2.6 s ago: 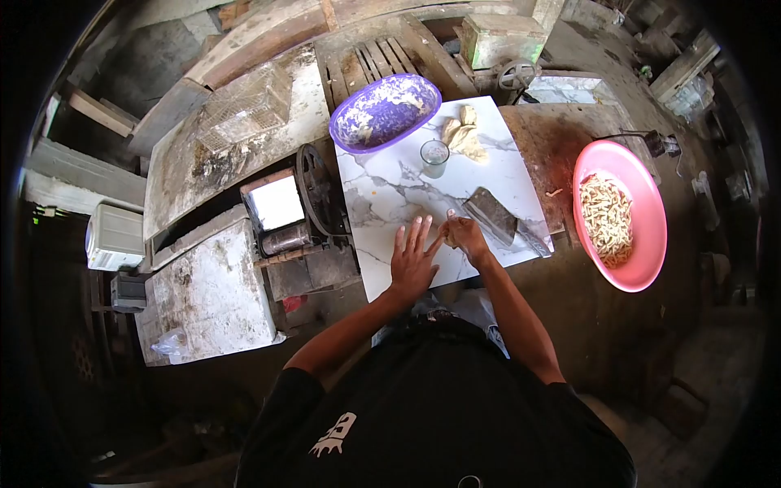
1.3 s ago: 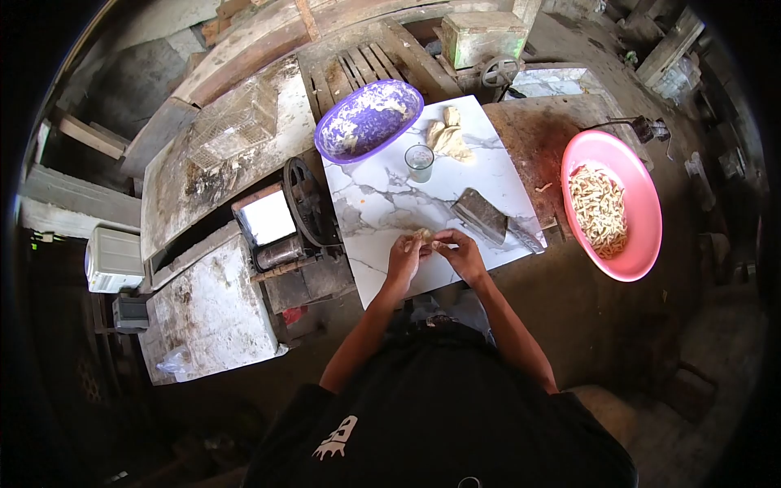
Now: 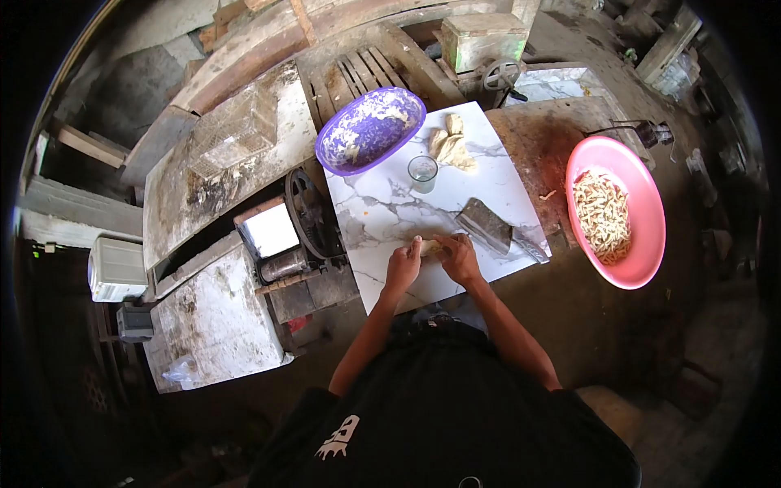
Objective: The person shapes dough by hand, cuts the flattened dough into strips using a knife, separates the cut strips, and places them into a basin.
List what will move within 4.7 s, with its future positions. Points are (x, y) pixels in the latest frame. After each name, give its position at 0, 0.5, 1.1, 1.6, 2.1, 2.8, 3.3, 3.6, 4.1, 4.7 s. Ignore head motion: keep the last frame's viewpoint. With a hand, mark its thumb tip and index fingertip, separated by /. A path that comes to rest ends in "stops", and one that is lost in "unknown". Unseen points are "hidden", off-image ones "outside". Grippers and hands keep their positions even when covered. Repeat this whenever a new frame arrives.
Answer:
left hand: (417, 235)/(416, 256) (432, 245)/(431, 262) (427, 245)/(429, 252) (420, 245)/(420, 253) (426, 245)/(428, 258) (433, 256)/(428, 240) (453, 292)/(444, 261) (453, 279)/(436, 246) (436, 255)/(428, 232) (430, 261)/(421, 247)
right hand: (438, 251)/(439, 234) (438, 250)/(436, 237) (435, 252)/(436, 237) (431, 260)/(430, 242) (433, 260)/(430, 243) (451, 258)/(448, 247) (453, 284)/(447, 256) (446, 269)/(439, 239) (448, 243)/(429, 226) (447, 246)/(438, 230)

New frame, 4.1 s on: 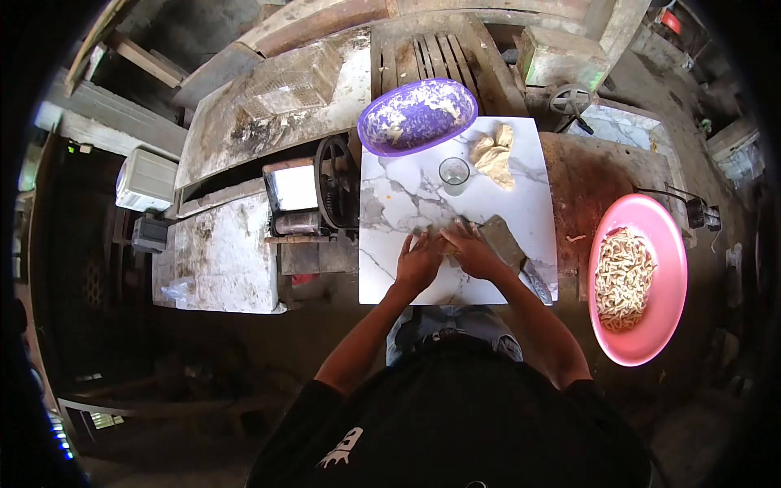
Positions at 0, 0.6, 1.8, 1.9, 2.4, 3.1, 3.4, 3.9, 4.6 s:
small dough piece: (447, 246) (441, 250) (438, 247) (439, 247) (440, 244) (444, 247) (446, 248) (451, 241) (463, 265)
left hand: (442, 260)/(442, 235) (434, 264)/(430, 248) (440, 285)/(436, 252) (440, 280)/(434, 247) (438, 256)/(435, 236) (447, 279)/(447, 251) (442, 268)/(438, 239) (444, 247)/(436, 223) (478, 280)/(457, 239)
right hand: (458, 252)/(445, 230) (455, 256)/(451, 237) (442, 283)/(442, 251) (440, 275)/(440, 242) (451, 256)/(444, 230) (453, 279)/(453, 252) (447, 266)/(449, 240) (476, 243)/(475, 227) (499, 265)/(503, 251)

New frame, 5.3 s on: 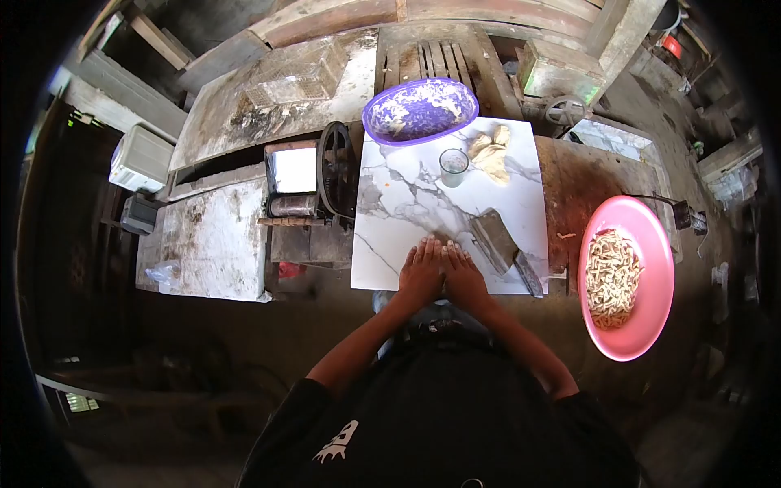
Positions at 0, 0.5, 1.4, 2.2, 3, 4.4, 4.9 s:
left hand: (443, 271)/(437, 242) (438, 259)/(435, 229) (433, 253)/(431, 226) (434, 273)/(433, 244) (432, 248)/(426, 213) (444, 277)/(431, 231) (438, 278)/(432, 237)
right hand: (444, 276)/(444, 248) (444, 262)/(443, 231) (441, 258)/(442, 230) (442, 266)/(442, 240) (435, 243)/(438, 214) (436, 264)/(445, 231) (435, 269)/(438, 233)

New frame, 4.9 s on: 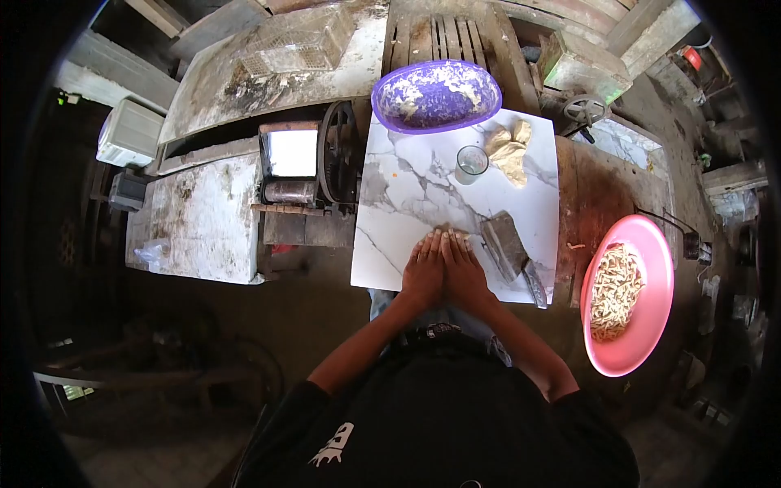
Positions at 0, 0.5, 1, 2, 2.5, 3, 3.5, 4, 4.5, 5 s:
small dough piece: (449, 232) (450, 239) (450, 247) (449, 239) (449, 244) (449, 249) (439, 233) (433, 231) (431, 232) (399, 228)
clear drinking glass: (471, 163) (471, 163) (471, 163) (471, 163) (471, 163) (471, 163) (471, 163) (472, 164) (463, 205) (402, 222)
left hand: (443, 281)/(440, 238) (449, 251)/(439, 201) (450, 288)/(451, 254) (446, 289)/(444, 236) (450, 271)/(446, 220) (432, 274)/(424, 241) (429, 250)/(422, 223) (427, 238)/(421, 214) (426, 246)/(417, 218) (388, 239)/(380, 220)
right hand: (442, 271)/(448, 236) (439, 237)/(446, 201) (450, 290)/(462, 253) (441, 277)/(457, 236) (444, 259)/(454, 220) (467, 282)/(471, 252) (470, 242)/(474, 217) (458, 181)/(485, 144) (447, 207)/(456, 181) (409, 238)/(414, 209)

